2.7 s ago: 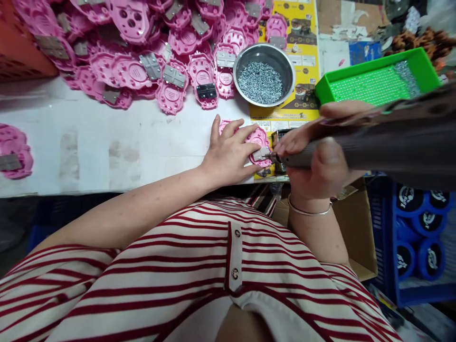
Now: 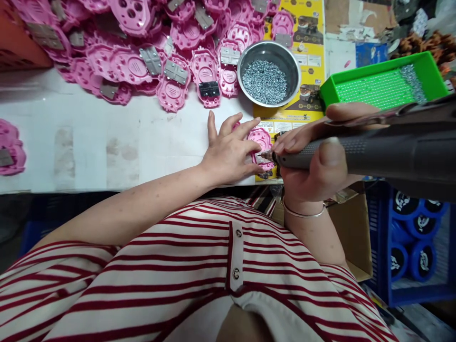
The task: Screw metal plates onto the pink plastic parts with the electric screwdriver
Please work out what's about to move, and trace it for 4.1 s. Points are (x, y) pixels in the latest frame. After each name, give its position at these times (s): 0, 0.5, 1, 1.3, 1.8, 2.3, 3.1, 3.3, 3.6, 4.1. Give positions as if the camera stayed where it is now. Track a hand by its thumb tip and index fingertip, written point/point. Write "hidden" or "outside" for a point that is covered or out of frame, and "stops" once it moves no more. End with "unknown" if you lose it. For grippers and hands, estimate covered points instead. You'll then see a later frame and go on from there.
grey electric screwdriver: hidden hidden (380, 147) (378, 183) (381, 192) (387, 192) (429, 167) (427, 161) (423, 152) (386, 170)
pink plastic part with grey plate: (237, 136) (237, 136) (237, 136) (237, 136) (237, 144) (237, 143) (241, 149) stops
left hand: (263, 166)/(259, 154) (258, 161)/(260, 152) (261, 164)/(261, 151) (252, 169)/(246, 153) (239, 151)/(238, 156) (239, 142)/(237, 142) (243, 157)/(240, 152) (242, 156)/(240, 151) (242, 157)/(240, 152) (242, 155)/(241, 148)

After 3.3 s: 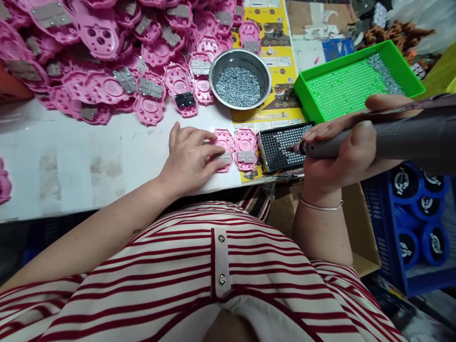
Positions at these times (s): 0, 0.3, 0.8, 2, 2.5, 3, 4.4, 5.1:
grey electric screwdriver: (381, 139) (376, 131) (337, 151) (291, 122) (281, 92) (372, 125) (296, 175) (269, 161)
left hand: (226, 158)/(224, 153) (225, 159)/(224, 154) (226, 157)/(225, 150) (226, 157)/(227, 154) (226, 157)/(227, 154) (227, 159)/(227, 155) (233, 180)/(227, 177) (235, 177)/(221, 173)
right hand: (361, 117)/(372, 97) (348, 118)/(364, 96) (372, 131)/(374, 96) (259, 127)/(256, 92) (229, 118)/(225, 96) (377, 98)/(373, 71) unknown

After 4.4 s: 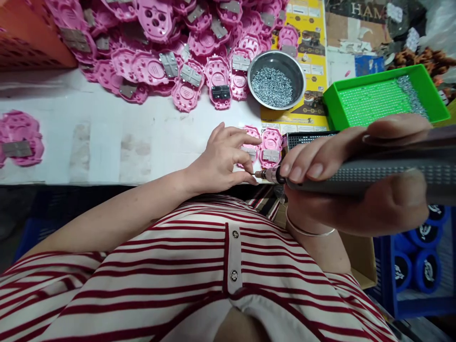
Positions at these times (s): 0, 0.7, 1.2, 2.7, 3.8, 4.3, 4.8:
grey electric screwdriver: (370, 175) (348, 158) (346, 149) (341, 127) (430, 177) (391, 163) (345, 147)
left hand: (255, 178)/(249, 175) (257, 176)/(244, 170) (253, 165)/(251, 151) (252, 164)/(254, 152) (258, 173)/(258, 148) (262, 182)/(255, 179) (251, 168)/(250, 149)

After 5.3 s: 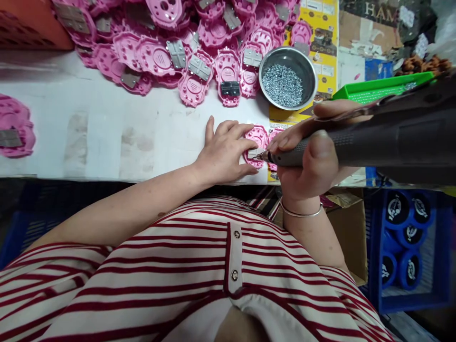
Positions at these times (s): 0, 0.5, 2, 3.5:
grey electric screwdriver: (367, 141) hidden (400, 195) (356, 114)
left hand: (256, 168)/(257, 149) (257, 167)/(257, 151) (264, 179)/(263, 176) (256, 165)/(258, 149)

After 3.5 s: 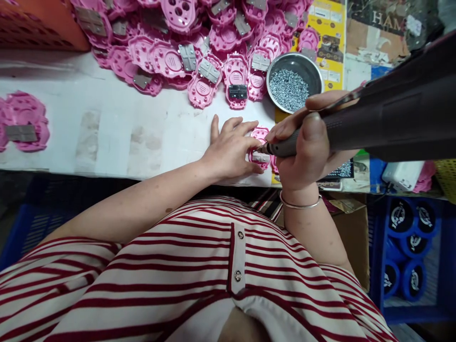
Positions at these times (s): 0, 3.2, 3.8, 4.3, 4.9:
grey electric screwdriver: (363, 122) hidden hidden hidden outside
pink plastic part with grey plate: (26, 123) (102, 122) (229, 157) (269, 153) (271, 156)
pink plastic part with black plate: (2, 125) (66, 114) (211, 143) (252, 144) (254, 144)
pink plastic part with grey plate: hidden (38, 112) (189, 131) (231, 129) (234, 130)
left hand: (260, 168)/(262, 151) (118, 143)/(97, 102) (229, 174)/(230, 138) (267, 167)/(261, 134) (263, 178)/(265, 144)

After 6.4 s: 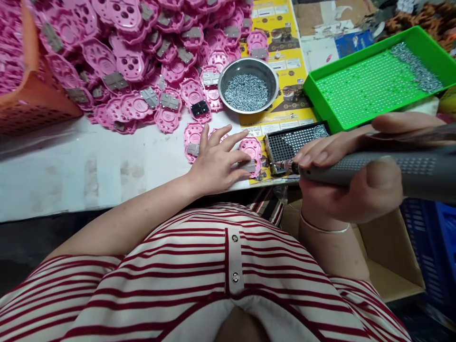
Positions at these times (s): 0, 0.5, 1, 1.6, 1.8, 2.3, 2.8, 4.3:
grey electric screwdriver: (378, 169) (369, 154) (359, 141) (354, 116) (351, 102) (417, 129) (419, 124) hidden
left hand: (250, 173)/(248, 160) (254, 167)/(252, 160) (253, 167)/(254, 160) (254, 165)/(255, 161) (254, 164)/(254, 162) (253, 166)/(254, 162) stops
right hand: (370, 161)/(381, 124) (334, 152)/(349, 110) (303, 153)/(318, 109) (284, 130)/(288, 101) (282, 126)/(285, 108) (390, 105)/(403, 78) (373, 116)/(385, 92) unknown

